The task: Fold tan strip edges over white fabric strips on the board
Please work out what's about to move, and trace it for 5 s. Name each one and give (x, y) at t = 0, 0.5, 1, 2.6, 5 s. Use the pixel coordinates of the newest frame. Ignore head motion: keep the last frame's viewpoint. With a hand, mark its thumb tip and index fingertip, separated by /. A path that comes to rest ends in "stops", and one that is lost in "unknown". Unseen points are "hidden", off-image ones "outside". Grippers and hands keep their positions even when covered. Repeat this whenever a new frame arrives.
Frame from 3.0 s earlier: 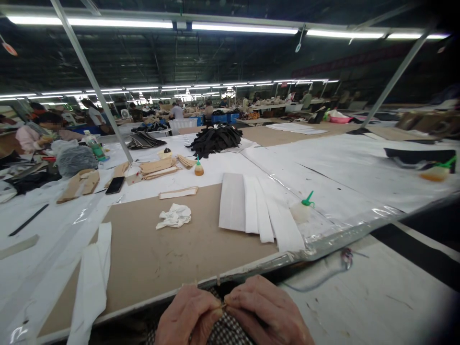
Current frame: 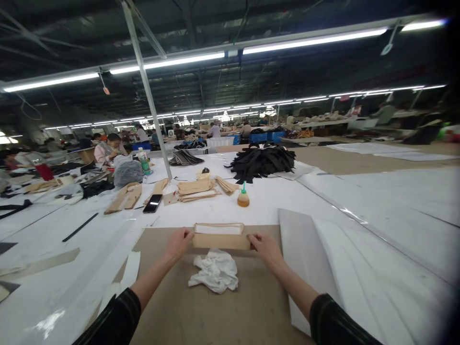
tan strip with white lining: (221, 241) (218, 229) stops
left hand: (195, 234)/(192, 232) (199, 225)/(195, 221) (140, 277)/(140, 272) outside unknown
right hand: (246, 235)/(249, 239) (239, 223)/(243, 221) (245, 240)/(247, 237) outside unknown

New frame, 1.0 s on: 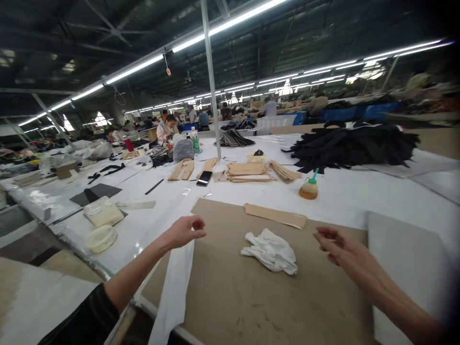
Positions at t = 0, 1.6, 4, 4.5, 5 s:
white fabric strip: (172, 292) (168, 274) (175, 270) stops
left hand: (206, 233)/(204, 229) (158, 274)/(158, 278) unknown
right hand: (317, 233)/(318, 231) (174, 287)/(168, 290) unknown

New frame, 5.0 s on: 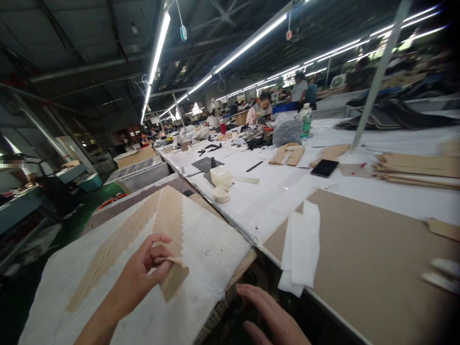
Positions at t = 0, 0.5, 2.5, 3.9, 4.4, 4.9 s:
tan strip: (172, 268) outside outside outside outside outside
tan strip: (173, 274) outside outside hidden (351, 224) outside
crumpled white rag: (446, 274) (446, 274) (314, 187) (297, 177) stops
left hand: (168, 257)/(165, 242) (416, 309)/(376, 270) (412, 221)/(421, 216) unknown

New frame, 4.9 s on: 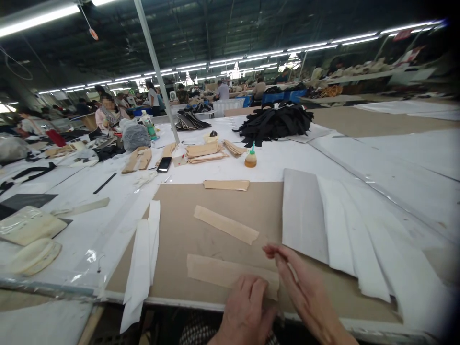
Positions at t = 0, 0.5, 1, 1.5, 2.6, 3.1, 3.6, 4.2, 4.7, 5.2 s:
white fabric strip: (139, 264) (139, 264) (118, 263) (102, 267) hidden outside outside (247, 262) stops
left hand: (269, 306)/(270, 288) (159, 274)/(162, 264) (134, 258)/(135, 267) (122, 254)/(127, 255) outside unknown
right hand: (277, 260)/(269, 248) (248, 285)/(240, 274) (184, 277)/(175, 281) (145, 266)/(137, 266) (174, 287)/(150, 311) outside outside (275, 286)/(285, 298) stops

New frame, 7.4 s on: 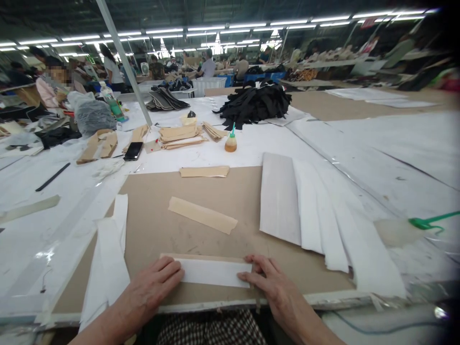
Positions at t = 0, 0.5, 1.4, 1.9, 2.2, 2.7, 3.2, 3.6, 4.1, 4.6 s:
left hand: (160, 283)/(185, 278) (196, 299)/(207, 290) (193, 304)/(193, 284) (179, 289)/(181, 271) (164, 287)/(167, 273) (198, 294)/(208, 276) (199, 291)/(207, 276) (221, 293)/(230, 282) (239, 295)/(251, 282) (238, 295)/(251, 283)
right hand: (265, 280)/(241, 277) (221, 301)/(210, 287) (229, 297)/(212, 281) unknown

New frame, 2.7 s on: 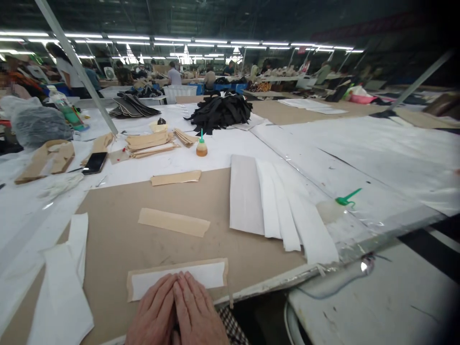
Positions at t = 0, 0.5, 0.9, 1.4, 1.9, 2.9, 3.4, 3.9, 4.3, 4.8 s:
left hand: (170, 308)/(181, 285) (172, 304)/(180, 286) (194, 300)/(203, 286) (211, 296)/(222, 280) (211, 297)/(223, 281) (212, 306)/(221, 289) (207, 305)/(220, 290) (207, 286)/(217, 271) (208, 285)/(217, 271) (211, 282)/(218, 268)
right hand: (178, 315)/(177, 285) (205, 303)/(212, 271) (241, 294)/(232, 284) (240, 290)/(227, 279) (242, 288)/(225, 278) (237, 284)/(222, 277) (241, 285)/(222, 287) (240, 278)/(222, 269) (236, 277)/(220, 268) (241, 272)/(226, 262)

